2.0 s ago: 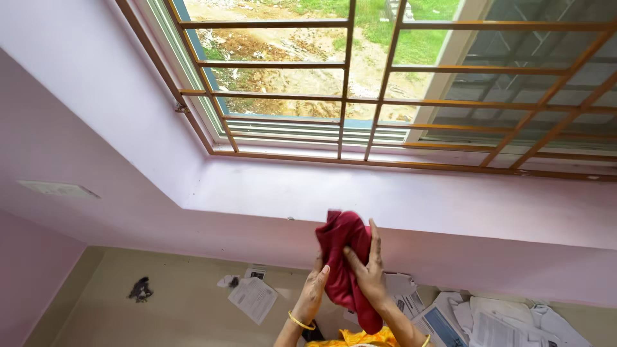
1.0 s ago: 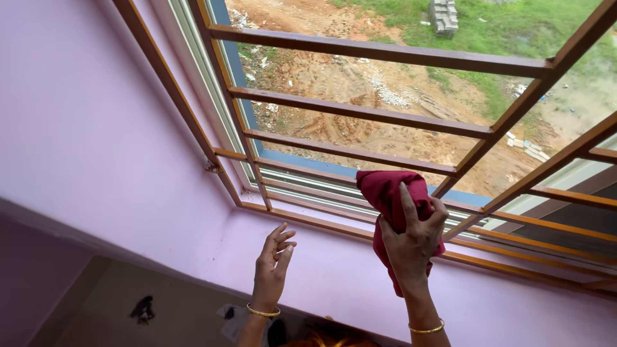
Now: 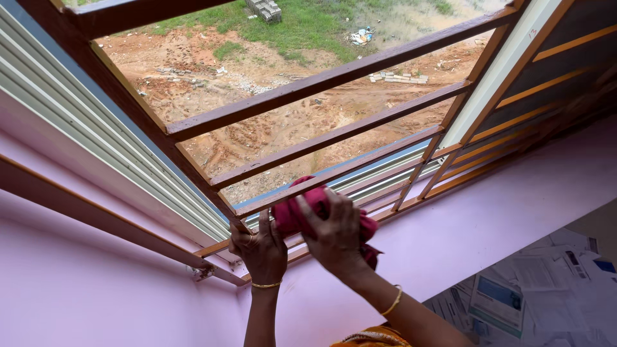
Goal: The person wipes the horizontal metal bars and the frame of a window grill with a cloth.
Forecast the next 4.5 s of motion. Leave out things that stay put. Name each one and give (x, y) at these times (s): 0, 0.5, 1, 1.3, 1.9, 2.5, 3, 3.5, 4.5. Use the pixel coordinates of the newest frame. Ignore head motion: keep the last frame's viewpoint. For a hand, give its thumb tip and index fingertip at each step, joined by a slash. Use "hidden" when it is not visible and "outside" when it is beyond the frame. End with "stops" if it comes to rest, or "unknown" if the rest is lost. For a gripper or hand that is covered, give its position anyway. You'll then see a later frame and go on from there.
maroon cloth: (313, 214) (415, 180) (331, 197) (363, 184) (279, 216) (439, 189) (325, 237) (437, 193) (400, 244)
left hand: (275, 224)/(261, 210) (282, 227)/(268, 218) (286, 228)/(270, 226) (280, 233)/(272, 231) (273, 230)/(265, 218) (280, 237)/(272, 225) (289, 228)/(278, 226) (303, 227)/(301, 220) (312, 225)/(305, 228)
right hand: (303, 228)/(299, 196) (412, 205)/(421, 169) (328, 220)/(316, 196) (360, 201)/(366, 176) (267, 238)/(261, 211) (421, 194)/(444, 167) (326, 257)/(319, 227) (425, 203)/(460, 179) (398, 241)/(392, 210)

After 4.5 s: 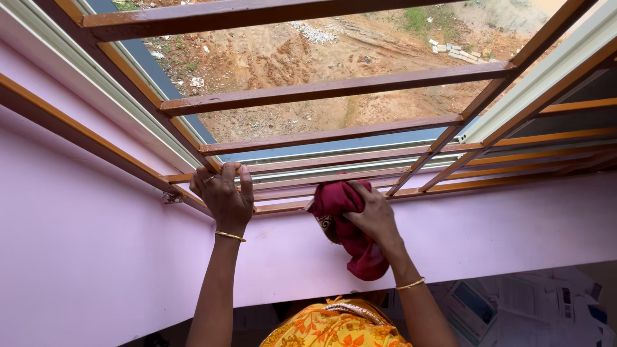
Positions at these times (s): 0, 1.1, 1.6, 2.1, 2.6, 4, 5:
maroon cloth: (345, 217) (354, 223) (267, 228) (309, 229) (403, 191) (407, 170) (372, 159)
left hand: (245, 167)/(240, 168) (238, 170)/(233, 166) (225, 177)/(221, 169) (227, 181)/(223, 171) (225, 177)/(223, 168) (216, 179)/(217, 168) (212, 175)/(211, 169)
right hand: (344, 214)/(351, 181) (347, 212)/(359, 179) (258, 227)/(269, 194) (303, 221)/(320, 194) (392, 185)/(436, 174) (378, 171)/(434, 163) (358, 170)/(399, 147)

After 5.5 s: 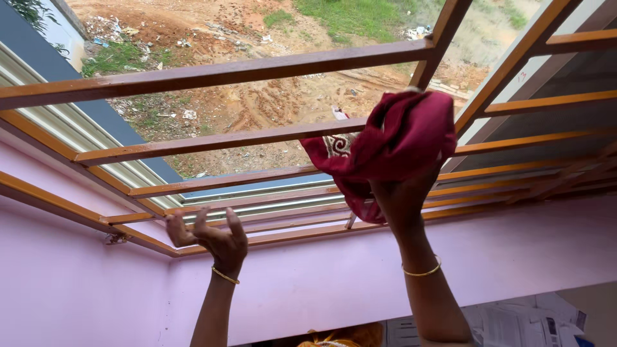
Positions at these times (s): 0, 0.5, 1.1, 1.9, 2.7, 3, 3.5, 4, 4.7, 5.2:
maroon cloth: (395, 145) (367, 179) (346, 192) (386, 202) (426, 210) (504, 159) (445, 196) (569, 169) (605, 158) (446, 197)
left hand: (226, 212)/(206, 209) (276, 173)/(277, 159) (266, 167)/(269, 154) (272, 174)/(274, 163) (373, 153)/(369, 145) (374, 152)/(369, 142) (369, 154)/(370, 142) (388, 148)/(387, 146) (376, 152)/(373, 145) (379, 151)/(373, 143)
right hand: (364, 160)/(427, 126) (362, 166)/(390, 145) (342, 196)/(375, 177) (389, 215)/(404, 186) (422, 218)/(447, 192) (488, 179)/(549, 146) (443, 206)/(469, 179) (559, 162)/(610, 148) (597, 155)/outside (442, 213)/(459, 185)

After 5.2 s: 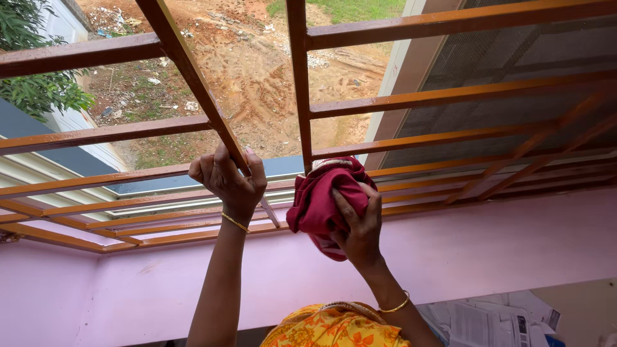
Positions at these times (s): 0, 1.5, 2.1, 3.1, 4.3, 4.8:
maroon cloth: (326, 202) (321, 240) (390, 221) (333, 213) (457, 176) (495, 162)
left hand: (245, 151)/(233, 142) (249, 156)/(234, 142) (254, 155)/(238, 148) (260, 143)/(244, 120) (343, 170)/(319, 155) (327, 166)/(317, 143)
right hand: (326, 219)/(334, 191) (327, 251)/(323, 222) (385, 222)/(416, 199) (335, 230)/(338, 190) (446, 196)/(472, 148) (488, 173)/(519, 132)

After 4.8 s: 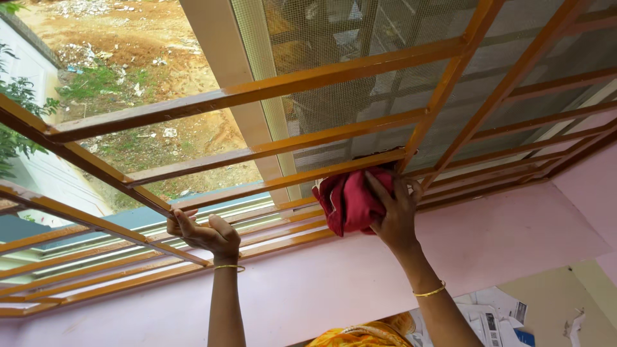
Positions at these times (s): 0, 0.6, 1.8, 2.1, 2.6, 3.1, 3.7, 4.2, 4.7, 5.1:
maroon cloth: (355, 200) (293, 230) (410, 217) (423, 219) (399, 177) (391, 194) (366, 218) (372, 203) (352, 209) (401, 231)
left hand: (207, 221)/(174, 210) (213, 218)/(180, 207) (436, 301)/(429, 271) (484, 303)/(489, 254) (406, 207)/(406, 170) (384, 226)/(380, 187) (360, 222)/(333, 190) (346, 221)/(336, 191) (326, 221)/(317, 204) (401, 242)/(400, 215)
right hand: (354, 208)/(367, 171) (313, 240)/(295, 210) (420, 216)/(422, 181) (443, 228)/(445, 183) (398, 188)/(427, 160) (391, 209)/(413, 167) (377, 253)/(392, 178) (367, 222)/(396, 177) (363, 266)/(371, 179) (392, 236)/(403, 189)

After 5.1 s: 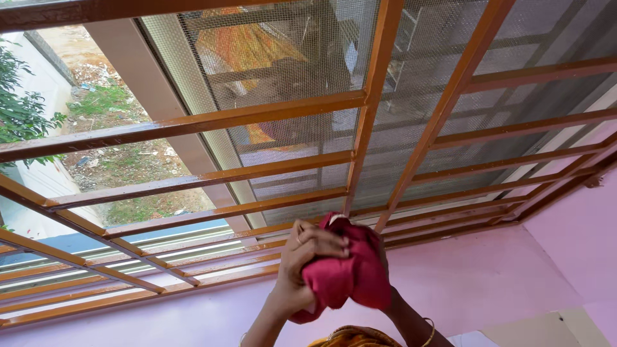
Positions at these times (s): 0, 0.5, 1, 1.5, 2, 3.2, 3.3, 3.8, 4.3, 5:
maroon cloth: (345, 267) (356, 214) (355, 229) (398, 245) (421, 260) (376, 211) (370, 221) (376, 216) (546, 204) (454, 211)
left hand: (342, 278)/(341, 251) (304, 209)/(292, 184) (329, 228)/(308, 198) (362, 258)/(350, 224) (392, 270)/(392, 238) (342, 205)/(335, 183) (344, 203)/(337, 184) (347, 201)/(335, 185) (343, 190)/(312, 190) (320, 188)/(298, 181)
right hand: (339, 271)/(354, 226) (363, 229)/(398, 222) (356, 239)/(383, 204) (407, 256)/(436, 225) (420, 306)/(466, 233) (358, 237)/(394, 208) (338, 247)/(375, 218) (372, 242)/(395, 209) (522, 221)/(565, 197) (463, 219)/(472, 202)

